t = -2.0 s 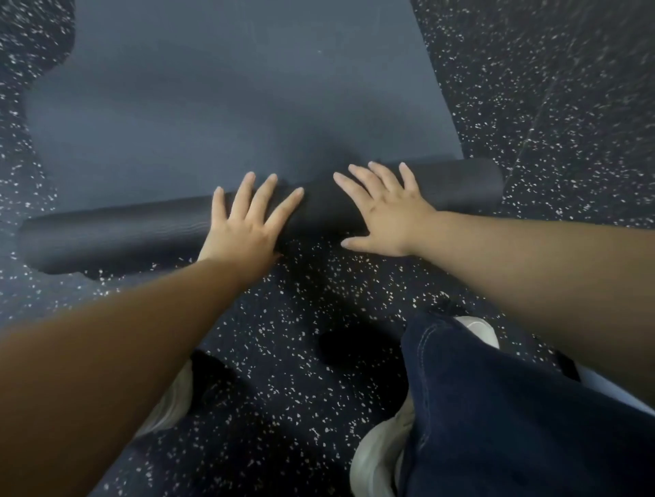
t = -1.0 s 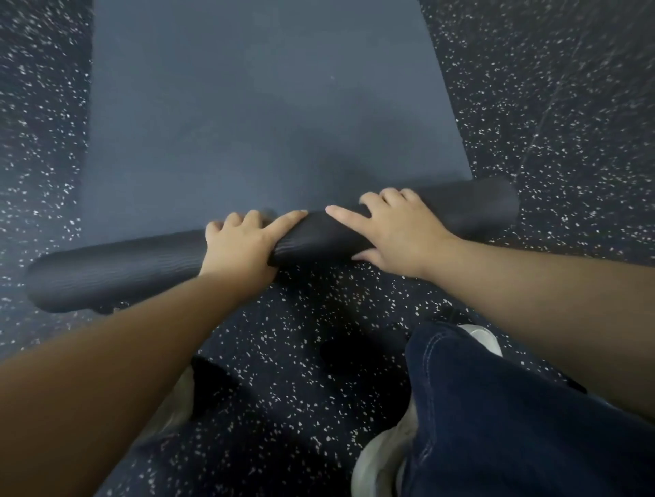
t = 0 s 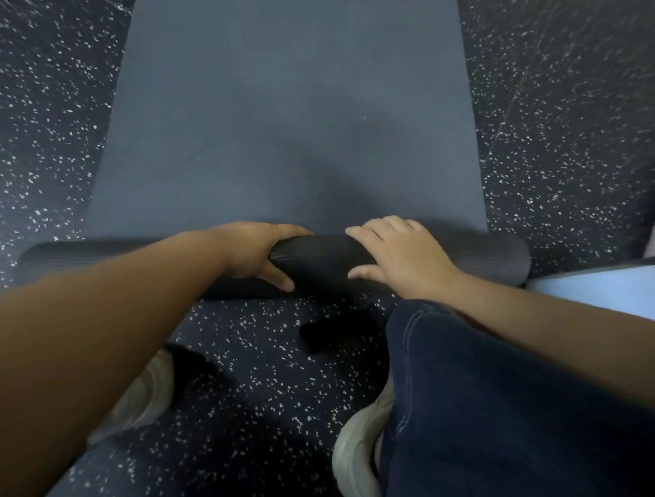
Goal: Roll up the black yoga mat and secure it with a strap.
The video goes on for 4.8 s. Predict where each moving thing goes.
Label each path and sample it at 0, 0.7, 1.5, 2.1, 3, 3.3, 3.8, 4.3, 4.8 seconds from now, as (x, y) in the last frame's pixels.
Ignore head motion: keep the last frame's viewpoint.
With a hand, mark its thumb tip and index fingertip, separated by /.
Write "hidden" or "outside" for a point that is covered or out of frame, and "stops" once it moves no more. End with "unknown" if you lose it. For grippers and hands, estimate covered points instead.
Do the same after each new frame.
black yoga mat: (292, 169) (287, 155) (293, 124) (294, 102) (295, 126) (289, 150) (286, 152) (287, 135) (290, 116)
left hand: (293, 287)/(315, 231) (287, 244)/(279, 214) (309, 234)/(301, 152) (311, 218)/(307, 134) (304, 232)/(315, 170) (305, 277)/(320, 214) (309, 270)/(308, 209) (326, 253)/(312, 180) (327, 231)/(306, 141)
right hand: (348, 268)/(354, 233) (349, 281)/(351, 216) (341, 225)/(345, 162) (351, 206)/(334, 129) (365, 242)/(354, 190) (360, 269)/(353, 219) (360, 257)/(351, 217) (353, 181)/(358, 143) (373, 237)/(352, 165)

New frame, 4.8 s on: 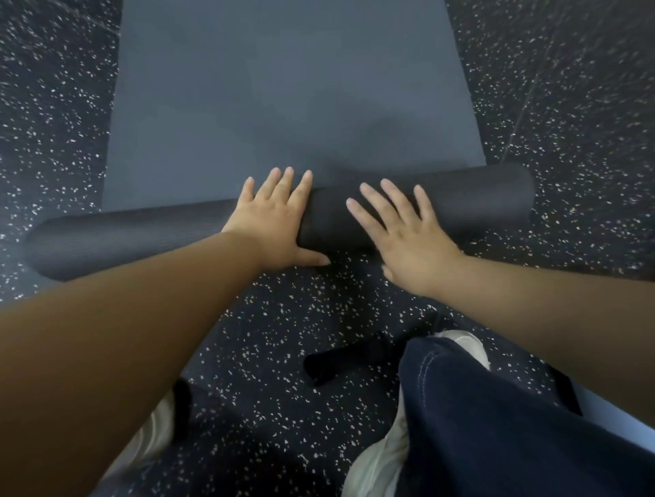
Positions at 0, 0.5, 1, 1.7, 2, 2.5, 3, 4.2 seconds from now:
black yoga mat: (289, 141) (288, 129) (286, 187) (279, 189) (283, 180) (286, 160) (291, 143) (296, 180)
left hand: (330, 258)/(307, 166) (291, 234)/(305, 157) (298, 311)/(321, 238) (315, 301)/(321, 238) (313, 268)/(318, 224) (324, 252)/(308, 190) (321, 214)/(312, 168) (309, 305)/(321, 236)
right hand: (378, 261)/(354, 190) (371, 226)/(348, 154) (369, 307)/(368, 237) (359, 296)/(362, 235) (357, 252)/(372, 193) (352, 200)/(353, 183) (361, 251)/(342, 161) (359, 316)/(357, 235)

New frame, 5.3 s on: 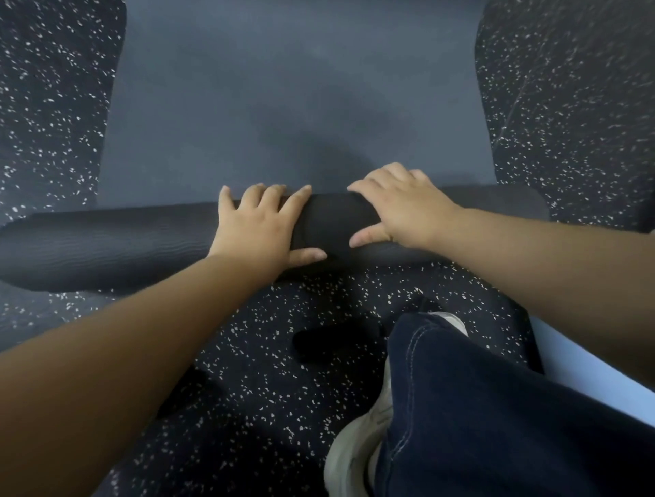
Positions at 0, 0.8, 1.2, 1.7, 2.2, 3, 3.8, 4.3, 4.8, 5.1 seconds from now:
black yoga mat: (289, 154) (293, 115) (302, 115) (311, 177) (306, 181) (302, 166) (306, 146) (312, 141) (309, 131) (331, 202)
left hand: (324, 250)/(304, 184) (329, 179)/(305, 129) (314, 222)/(317, 142) (338, 294)/(345, 222) (347, 282)/(334, 213) (350, 243)/(343, 178) (326, 206)/(315, 158) (290, 223)/(304, 128) (282, 211)/(304, 130) (310, 273)/(341, 194)
right hand: (346, 241)/(349, 180) (364, 223)/(349, 138) (369, 225)/(353, 149) (388, 297)/(378, 226) (368, 285)/(371, 217) (366, 225)/(376, 184) (360, 196)/(363, 146) (362, 176)/(371, 132) (356, 217)/(358, 170) (349, 274)/(352, 222)

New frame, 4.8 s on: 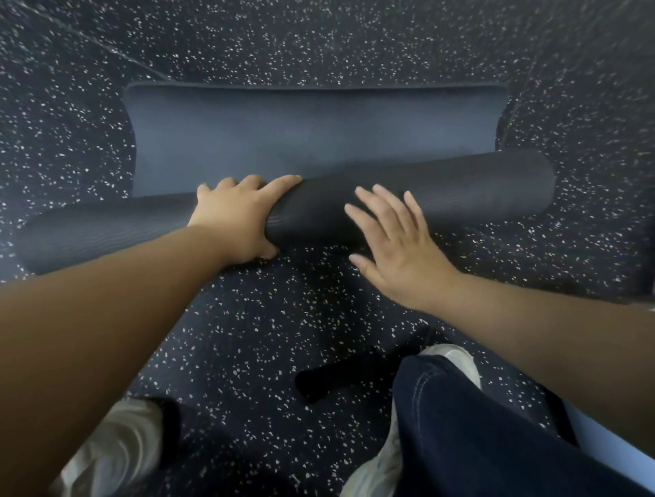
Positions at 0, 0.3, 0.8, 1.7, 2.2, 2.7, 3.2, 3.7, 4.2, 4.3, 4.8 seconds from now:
black yoga mat: (302, 172) (327, 240) (322, 230) (318, 205) (320, 209) (318, 217) (317, 222) (285, 221) (216, 224) (193, 228) (165, 170)
black strap: (340, 375) (340, 375) (340, 375) (340, 375) (340, 375) (340, 375) (276, 301) (172, 269) (157, 274) (147, 275) (106, 204)
left hand: (280, 249)/(297, 170) (310, 312)/(337, 231) (306, 259)/(310, 206) (313, 187)/(292, 157) (313, 203)/(273, 173) (326, 366)/(313, 353) (248, 322)/(255, 309) (164, 254)/(82, 187) (170, 238)/(99, 187) (159, 241)/(94, 189) (132, 160)/(34, 85)
right hand: (353, 253)/(352, 206) (348, 311)/(348, 259) (344, 230)/(340, 198) (335, 235)/(335, 161) (325, 256)/(312, 157) (326, 263)/(315, 168) (322, 263)/(313, 170) (286, 269)/(265, 174) (231, 267)/(193, 169) (209, 269)/(168, 169) (176, 207)/(138, 88)

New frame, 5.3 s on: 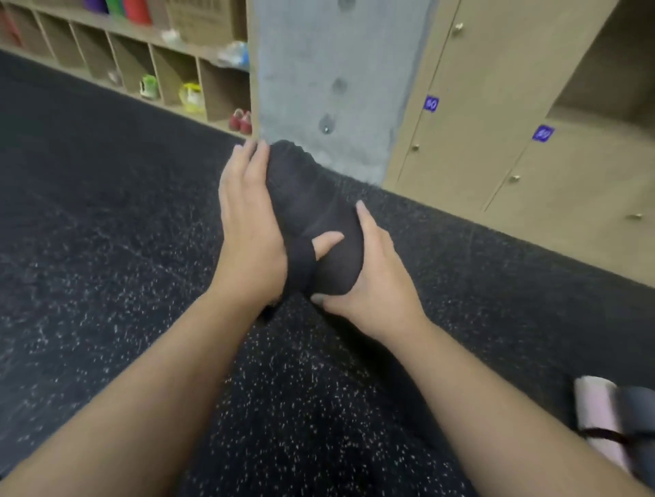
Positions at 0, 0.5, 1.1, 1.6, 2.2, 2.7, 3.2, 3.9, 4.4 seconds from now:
black yoga mat: (343, 287) (304, 443) outside outside outside outside outside outside outside
black strap: (295, 275) (275, 356) outside outside hidden outside hidden (65, 489) (5, 384)
left hand: (331, 229)/(258, 141) (437, 232)/outside unknown
right hand: (311, 302)/(359, 196) (224, 425)/(436, 257) outside/(466, 368) outside/(480, 353) outside/(445, 356) outside/(523, 439) outside/(580, 417) (291, 483)/(466, 356) (274, 478)/(437, 317)

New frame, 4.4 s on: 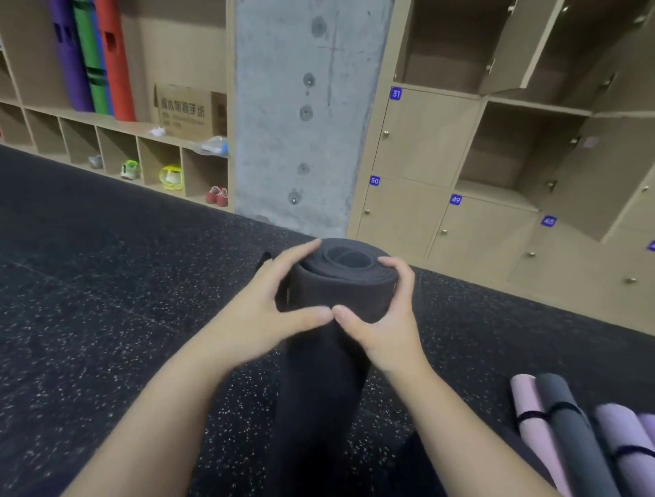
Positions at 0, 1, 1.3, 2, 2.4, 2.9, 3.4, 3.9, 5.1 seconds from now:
black yoga mat: (322, 359) (334, 364) (341, 363) (348, 353) (349, 359) (352, 361) (369, 368) (377, 374) (378, 386)
black strap: (268, 268) (296, 255) (305, 257) (307, 284) (320, 290) (353, 275) (409, 269) (423, 298) (405, 343)
left hand: (333, 307)/(325, 238) (348, 323)/(364, 276) (353, 329)/(365, 283) (298, 283)/(342, 235) (318, 266)/(305, 234) (355, 300)/(371, 236) (399, 321)/(417, 249) (416, 316)/(432, 257) (417, 329)/(428, 275)
right hand: (328, 313)/(372, 257) (351, 319)/(382, 267) (351, 319)/(366, 291) (355, 301)/(375, 281) (353, 299)/(380, 275) (339, 317)/(389, 264) (399, 288)/(410, 258) (442, 290)/(425, 286) (422, 351)/(417, 347)

